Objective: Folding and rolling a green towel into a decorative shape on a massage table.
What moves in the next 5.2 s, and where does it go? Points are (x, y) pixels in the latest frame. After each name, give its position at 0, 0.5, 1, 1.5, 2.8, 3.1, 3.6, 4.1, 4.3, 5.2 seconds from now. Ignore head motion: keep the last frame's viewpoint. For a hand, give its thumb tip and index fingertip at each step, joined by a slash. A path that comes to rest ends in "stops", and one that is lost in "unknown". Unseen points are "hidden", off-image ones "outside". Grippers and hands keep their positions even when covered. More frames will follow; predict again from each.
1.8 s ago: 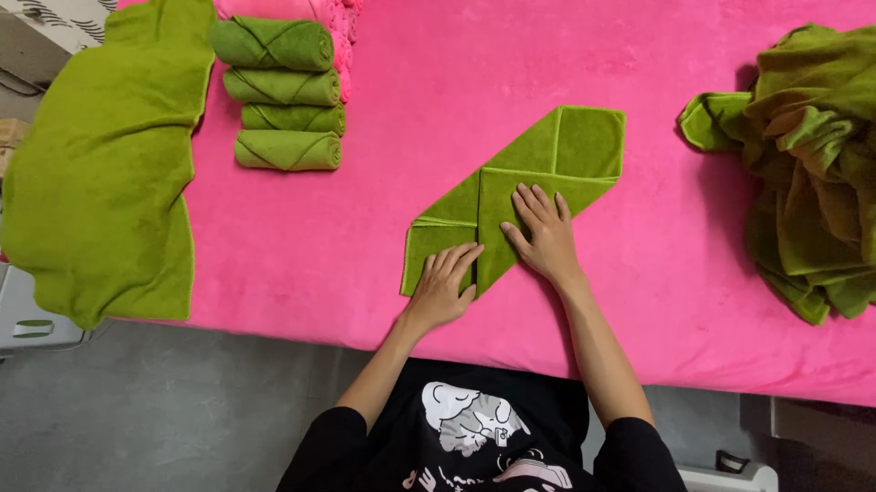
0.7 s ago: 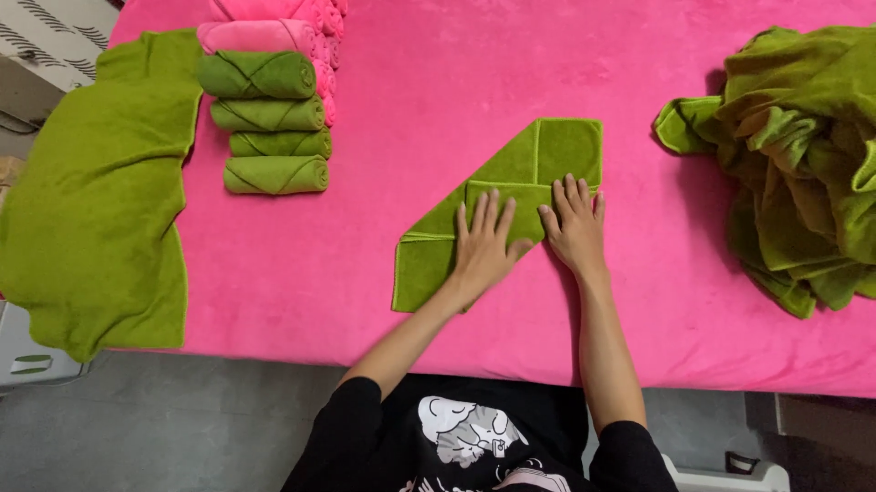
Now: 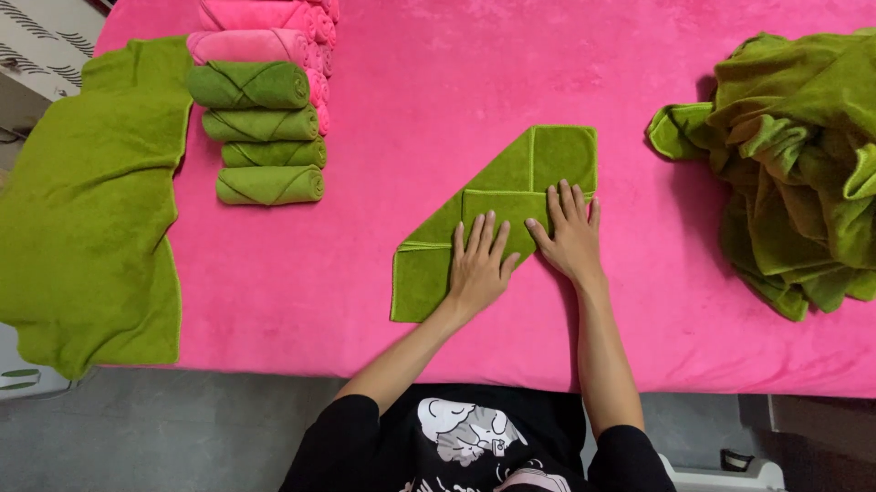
folded green towel: (495, 221) (496, 222) (497, 220) (497, 222) (497, 220) (496, 222) (493, 220) (492, 220) (491, 222) (476, 235)
left hand: (519, 254)/(508, 222) (508, 233)/(498, 203) (493, 219)/(486, 194) (470, 308)/(467, 279) (486, 207)/(485, 186) (502, 327)/(492, 276) (464, 307)/(472, 282) (453, 311)/(464, 295) (456, 307)/(463, 294) (405, 242)/(415, 242)
right hand: (525, 219)/(548, 187) (527, 217)/(549, 186) (530, 214)/(549, 185) (486, 248)/(489, 216) (554, 200)/(573, 178) (531, 243)/(530, 217) (511, 270)/(510, 224) (529, 245)/(514, 222) (532, 238)/(518, 223) (503, 254)/(500, 242)

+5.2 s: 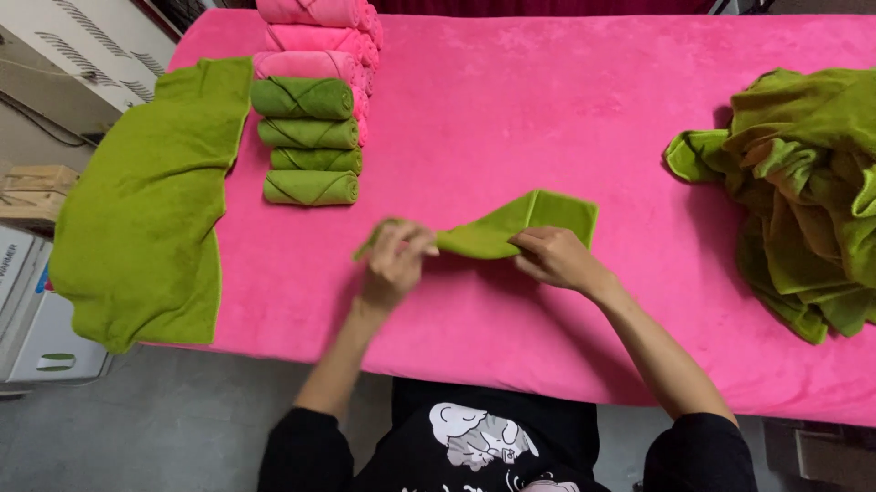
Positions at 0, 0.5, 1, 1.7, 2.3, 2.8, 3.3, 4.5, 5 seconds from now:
folded green towel: (490, 235) (494, 237) (506, 226) (509, 218) (504, 229) (502, 225) (497, 229) (514, 230) (515, 232)
left hand: (425, 235)/(434, 234) (534, 137)/(532, 135) (556, 140)/(559, 119) (490, 303)/(469, 266) (471, 304)/(480, 298) (458, 206)/(464, 181) (454, 213)/(462, 178) (513, 122)/(496, 97) (513, 104)/(512, 85)
right hand: (515, 258)/(513, 247) (518, 217)/(520, 221) (539, 209)/(538, 220) (542, 212)/(548, 209) (540, 238)/(551, 221) (492, 191)/(504, 172) (489, 192)/(501, 173) (554, 131)/(562, 109) (557, 135)/(556, 122)

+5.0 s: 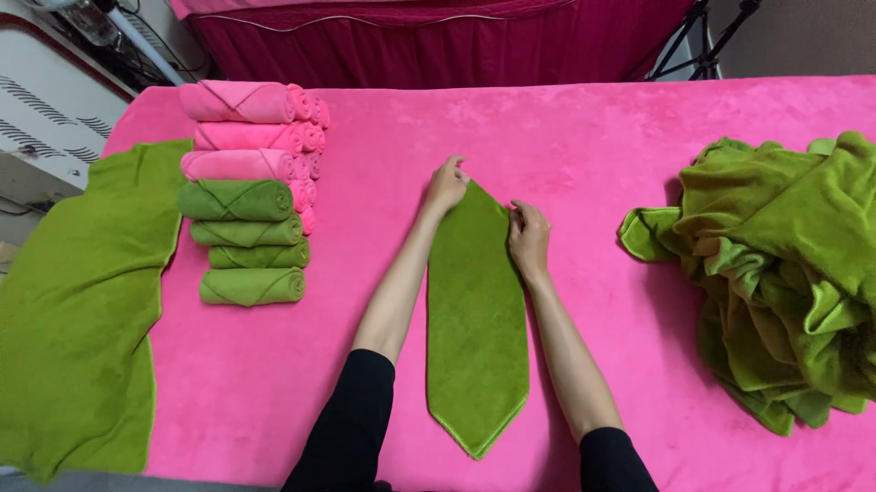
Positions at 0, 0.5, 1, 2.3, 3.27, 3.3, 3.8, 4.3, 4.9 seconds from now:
left hand: (467, 179)/(464, 159) (508, 211)/(513, 201) (510, 200)/(518, 181) (462, 260)/(441, 232) (468, 259)/(450, 229) (467, 258)/(451, 230) (473, 259)/(461, 228) (471, 254)/(461, 220) (470, 234)/(461, 201)
right hand: (513, 213)/(511, 199) (515, 245)/(515, 237) (512, 247)/(513, 238) (481, 255)/(497, 233) (477, 253)/(493, 229) (479, 253)/(491, 230) (474, 253)/(492, 224) (471, 251)/(493, 218) (472, 233)/(495, 202)

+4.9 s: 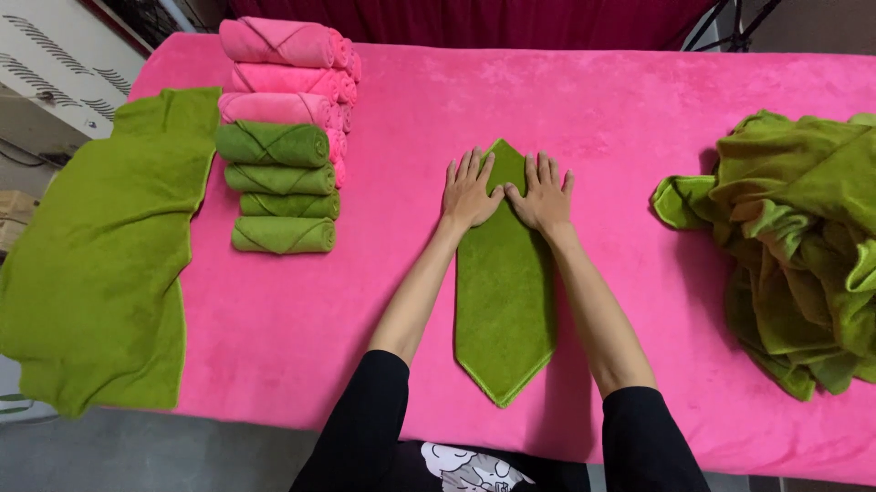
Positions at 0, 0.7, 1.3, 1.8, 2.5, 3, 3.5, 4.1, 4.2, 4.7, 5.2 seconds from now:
folded green towel: (504, 271) (506, 261) (503, 262) (509, 265) (514, 263) (506, 257) (506, 259) (508, 255) stops
left hand: (501, 186)/(493, 153) (468, 153)/(465, 130) (468, 155)/(465, 133) (492, 188)/(492, 163) (505, 247)/(503, 222) (487, 334)/(496, 300) (463, 365)/(490, 334) (490, 385)/(492, 375) (494, 385)/(491, 377) (489, 369)/(497, 360) (494, 373)/(492, 368)
right hand: (504, 184)/(528, 156) (471, 142)/(488, 120) (466, 119)/(483, 103) (505, 163)/(508, 148) (520, 255)/(525, 229) (513, 322)/(515, 286) (535, 373)/(522, 342) (516, 384)/(517, 376) (514, 383)/(518, 377) (519, 376)/(514, 367) (513, 372)/(514, 364)

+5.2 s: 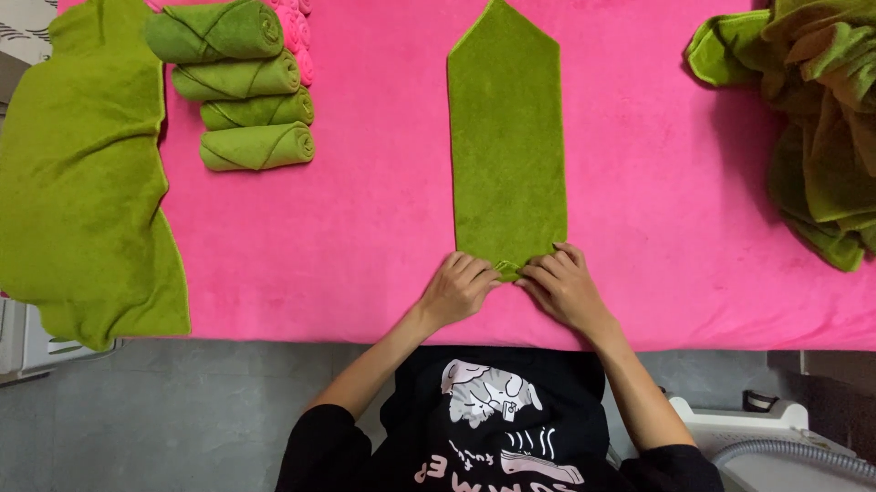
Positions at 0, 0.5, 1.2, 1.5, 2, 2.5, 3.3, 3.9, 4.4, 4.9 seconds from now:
folded green towel: (506, 150) (507, 150) (510, 151) (507, 148) (507, 144) (506, 141) (507, 140) (504, 132) stops
left hand: (500, 281)/(497, 277) (497, 270)/(497, 268) (495, 270)/(500, 264) (489, 261)/(494, 257) (494, 264)/(498, 255) (484, 246)/(496, 244) (497, 247)/(499, 236) (494, 235)/(494, 231) (491, 234)/(497, 226) (493, 228)/(498, 222)
right hand: (519, 279)/(520, 271) (520, 271)/(516, 263) (525, 267)/(512, 262) (531, 253)/(518, 250) (520, 268)/(509, 255) (532, 246)/(519, 249) (526, 253)/(514, 239) (525, 222)/(515, 223) (524, 244)/(511, 229) (526, 236)/(512, 221)

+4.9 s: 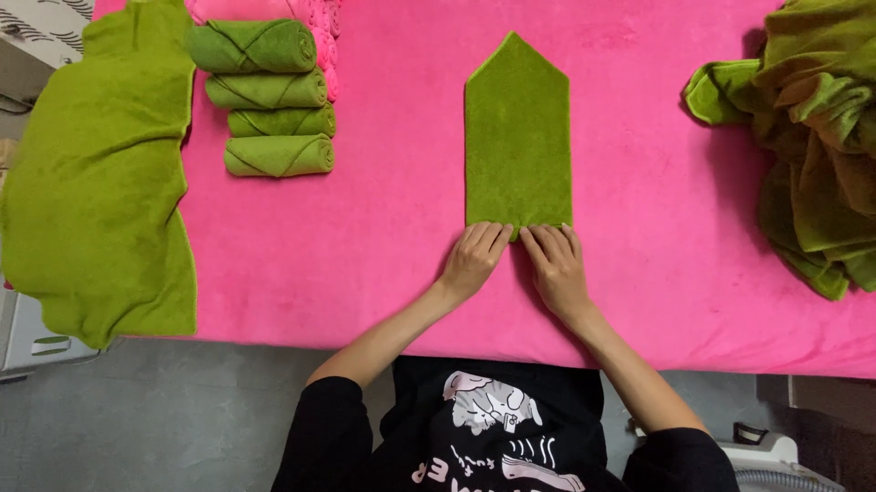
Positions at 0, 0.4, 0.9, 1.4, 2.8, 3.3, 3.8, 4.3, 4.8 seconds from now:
folded green towel: (517, 148) (519, 148) (516, 144) (515, 143) (516, 132) (512, 124) (512, 126) (509, 120) (507, 117)
left hand: (502, 236)/(507, 230) (502, 237)/(508, 231) (504, 225)/(509, 217) (504, 227)/(507, 216) (506, 205)/(500, 201) (502, 190)/(503, 185) (497, 204)/(501, 184) (498, 183)/(498, 174) (498, 171)/(497, 166)
right hand: (534, 245)/(522, 229) (544, 234)/(532, 229) (543, 221)/(534, 219) (546, 213)/(547, 206) (534, 202)/(531, 195) (532, 191)/(525, 184) (540, 190)/(525, 182) (525, 184)/(523, 174) (521, 171)/(518, 165)

